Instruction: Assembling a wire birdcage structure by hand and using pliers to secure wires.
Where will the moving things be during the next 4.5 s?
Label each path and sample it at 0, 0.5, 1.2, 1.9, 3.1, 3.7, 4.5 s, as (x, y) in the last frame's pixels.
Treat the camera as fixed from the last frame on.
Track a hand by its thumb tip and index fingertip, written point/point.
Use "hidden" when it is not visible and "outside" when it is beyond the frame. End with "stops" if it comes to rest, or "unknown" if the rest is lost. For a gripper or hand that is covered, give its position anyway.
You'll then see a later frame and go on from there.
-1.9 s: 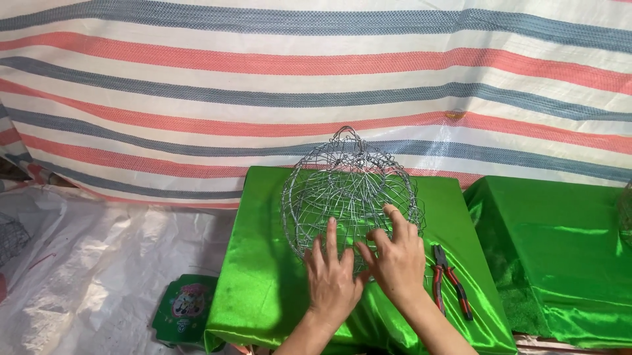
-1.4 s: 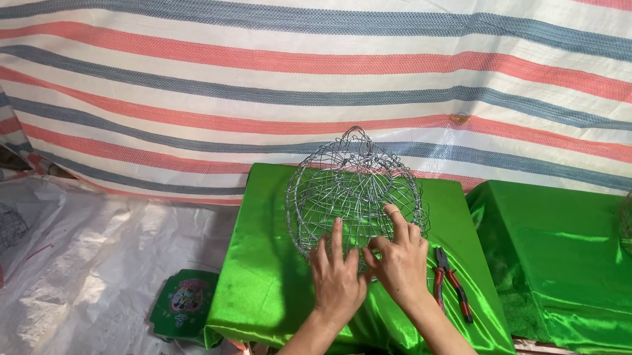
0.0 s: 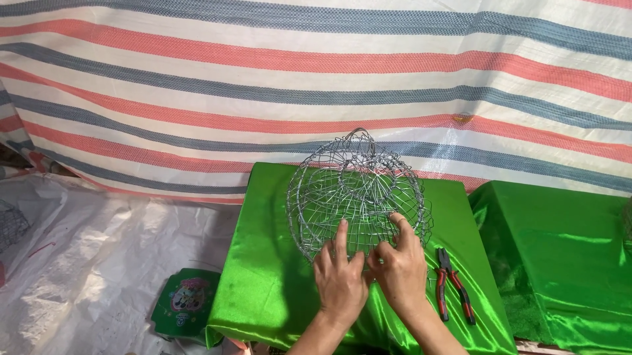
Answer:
silver wire birdcage with hook: (357, 206) (358, 206) (358, 205) (358, 206) (372, 209) stops
left hand: (369, 266)/(361, 258) (370, 264)/(362, 262) (341, 255)/(354, 242) (321, 249)/(308, 221) (347, 250)/(332, 220) (355, 245)/(341, 222) (348, 244)/(338, 218)
right hand: (378, 248)/(383, 260) (376, 252)/(383, 263) (374, 281)/(387, 265) (370, 278)/(382, 262) (432, 263)/(443, 236) (375, 276)/(387, 259) (368, 274)/(375, 260)

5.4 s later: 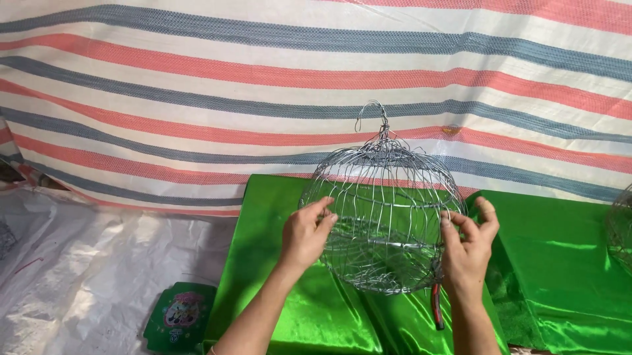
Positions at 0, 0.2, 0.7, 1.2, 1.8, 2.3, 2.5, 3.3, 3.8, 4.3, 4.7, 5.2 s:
silver wire birdcage with hook: (383, 215) (386, 206) (383, 202) (376, 190) (376, 180) (378, 179) (376, 179) (371, 178) (371, 178) (370, 179) (371, 179) (372, 184)
left hand: (334, 217)/(331, 198) (342, 207)/(339, 189) (388, 229)/(344, 172) (372, 220)/(352, 166) (365, 197)/(351, 158) (367, 196)/(351, 157) (364, 198)/(350, 157) (352, 199)/(341, 160) (350, 199)/(340, 161) (341, 200)/(335, 163) (339, 198)/(328, 162) (340, 205)/(329, 167)
right hand: (445, 217)/(442, 216) (450, 201)/(449, 197) (452, 189)/(448, 188) (439, 168)/(437, 167) (443, 206)/(442, 200) (394, 215)/(399, 209) (396, 213)/(399, 211) (394, 214)/(399, 216) (380, 221)/(404, 206) (397, 224)/(417, 210) (412, 235)/(421, 221) (395, 227)/(406, 226)

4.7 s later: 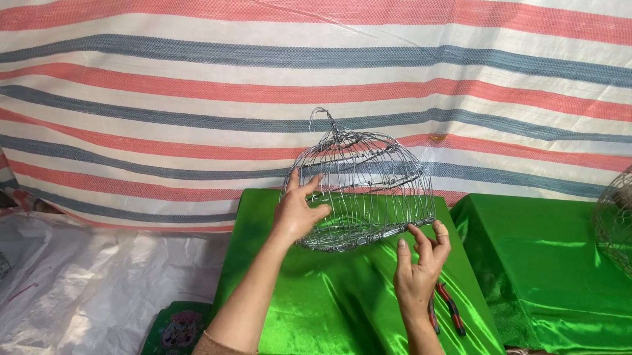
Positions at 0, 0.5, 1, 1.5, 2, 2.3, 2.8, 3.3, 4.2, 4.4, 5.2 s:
silver wire birdcage with hook: (358, 189) (359, 194) (356, 204) (355, 217) (354, 218) (353, 219) (353, 223) (351, 223) (350, 228) (350, 231) (357, 278)
left hand: (328, 209)/(317, 174) (330, 216)/(318, 179) (309, 237)/(305, 197) (306, 252)/(306, 209) (306, 255)/(304, 212) (305, 255)/(305, 214) (303, 260)/(304, 218) (302, 261)/(302, 219) (296, 266)/(297, 225) (300, 271)/(297, 229) (250, 271)/(245, 253)
right hand: (401, 241)/(409, 228) (384, 234)/(395, 233) (391, 257)/(403, 249) (381, 247)/(401, 245) (390, 245)/(397, 246) (388, 249)/(407, 239) (371, 260)/(399, 239) (381, 250)/(397, 243) (395, 257)/(399, 259) (401, 262)/(410, 252) (461, 301)/(457, 285)

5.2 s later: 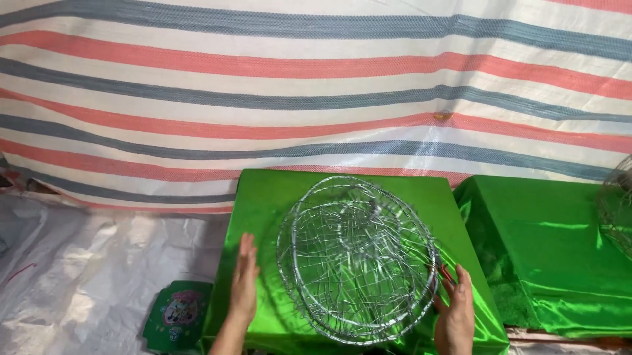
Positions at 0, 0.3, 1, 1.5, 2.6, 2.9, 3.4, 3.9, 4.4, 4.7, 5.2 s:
silver wire birdcage with hook: (357, 259) (354, 252) (346, 251) (344, 252) (344, 252) (344, 252) (344, 252) (344, 252) (337, 241) (338, 240) (365, 214)
left hand: (249, 252)/(244, 233) (271, 231)/(270, 219) (267, 231)/(263, 210) (277, 240)/(265, 206) (249, 235)/(267, 195) (290, 240)/(272, 192) (295, 232)/(284, 200) (293, 226)/(273, 200) (260, 218)/(264, 211) (263, 229)/(261, 219) (279, 224)/(268, 202)
right hand: (464, 282)/(459, 266) (445, 252)/(437, 232) (426, 248)/(419, 237) (404, 254)/(405, 241) (392, 240)/(412, 208) (391, 224)/(413, 209) (396, 263)/(394, 219) (399, 241)/(405, 223) (404, 206)/(398, 187) (421, 230)/(428, 220) (460, 215)/(444, 206)

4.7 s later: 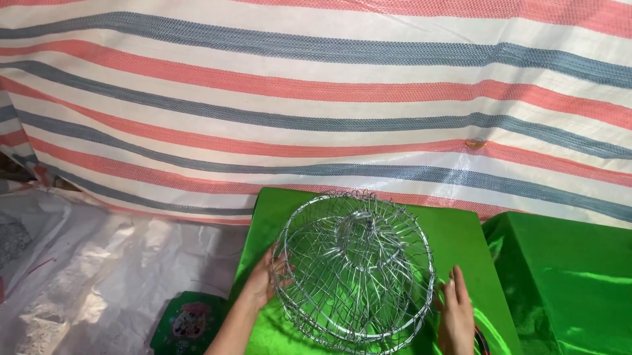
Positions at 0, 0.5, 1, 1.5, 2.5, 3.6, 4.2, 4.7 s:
silver wire birdcage with hook: (354, 271) (387, 254) (399, 233) (391, 219) (368, 209) (361, 206) stops
left hand: (276, 256)/(275, 243) (295, 261)/(284, 233) (326, 268)/(324, 236) (326, 253)/(330, 224) (306, 236)/(298, 205) (308, 230)/(287, 194) (307, 228)/(286, 196) (308, 226)/(291, 193)
right hand: (448, 279)/(456, 266) (495, 271)/(475, 254) (502, 228)/(469, 230) (499, 222)/(483, 212) (386, 211)/(385, 196) (380, 222)/(398, 221) (381, 235)/(383, 220) (388, 241)/(395, 231)

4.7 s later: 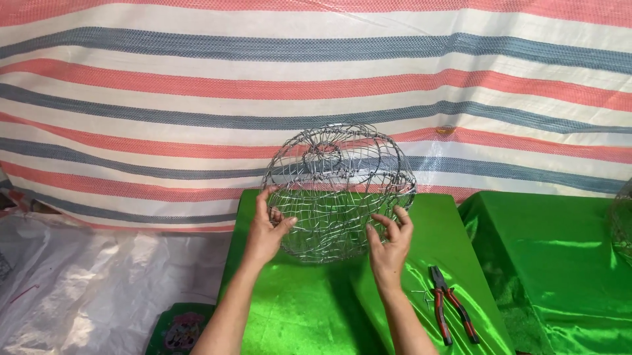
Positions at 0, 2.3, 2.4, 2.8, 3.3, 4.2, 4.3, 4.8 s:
silver wire birdcage with hook: (339, 193) (337, 298) (337, 298) (336, 287) (335, 287) (338, 281) stops
left hand: (291, 219)/(272, 189) (235, 329)/(229, 305) (231, 318)/(226, 302) (240, 270)/(253, 256) (245, 266)/(242, 247) (258, 263)/(259, 239) (261, 250)/(263, 227) (291, 258)/(277, 226)
right hand: (368, 226)/(374, 216) (442, 325)/(447, 326) (437, 314)/(440, 293) (427, 311)/(426, 288) (417, 331)/(425, 306) (427, 284)/(423, 263) (425, 295)/(427, 270) (417, 310)/(436, 287)

